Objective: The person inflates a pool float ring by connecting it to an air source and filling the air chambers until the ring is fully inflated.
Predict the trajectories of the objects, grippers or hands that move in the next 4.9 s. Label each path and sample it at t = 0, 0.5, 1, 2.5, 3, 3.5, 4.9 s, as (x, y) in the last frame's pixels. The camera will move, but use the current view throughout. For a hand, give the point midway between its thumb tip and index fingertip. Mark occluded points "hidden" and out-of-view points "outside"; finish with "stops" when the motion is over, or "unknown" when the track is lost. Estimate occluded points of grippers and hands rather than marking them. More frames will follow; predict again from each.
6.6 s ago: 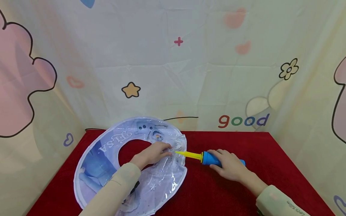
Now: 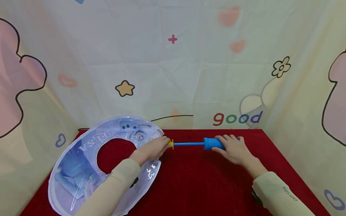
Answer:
blue hand pump with yellow nozzle: (208, 143) (191, 145) (197, 145) (192, 145) (205, 143) (198, 143) (201, 145)
right hand: (212, 141) (192, 142) (199, 142) (192, 142) (210, 140) (199, 140) (203, 142)

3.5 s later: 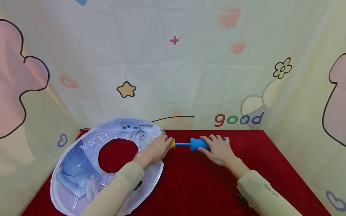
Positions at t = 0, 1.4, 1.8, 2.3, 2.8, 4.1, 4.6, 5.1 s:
blue hand pump with yellow nozzle: (198, 144) (201, 146) (189, 144) (199, 145) (205, 145) (206, 145) (204, 143) (190, 145)
right hand: (200, 141) (203, 143) (187, 141) (201, 142) (209, 142) (211, 142) (206, 140) (189, 142)

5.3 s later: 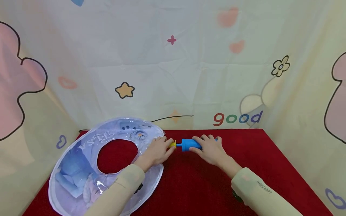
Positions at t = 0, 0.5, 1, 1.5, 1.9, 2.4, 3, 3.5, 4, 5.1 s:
blue hand pump with yellow nozzle: (192, 145) (206, 144) (202, 143) (189, 143) (199, 143) (208, 144) (188, 144) (200, 142) (204, 141) (208, 138)
right hand: (192, 142) (210, 140) (205, 140) (188, 140) (202, 139) (212, 139) (187, 141) (204, 139) (208, 137) (212, 134)

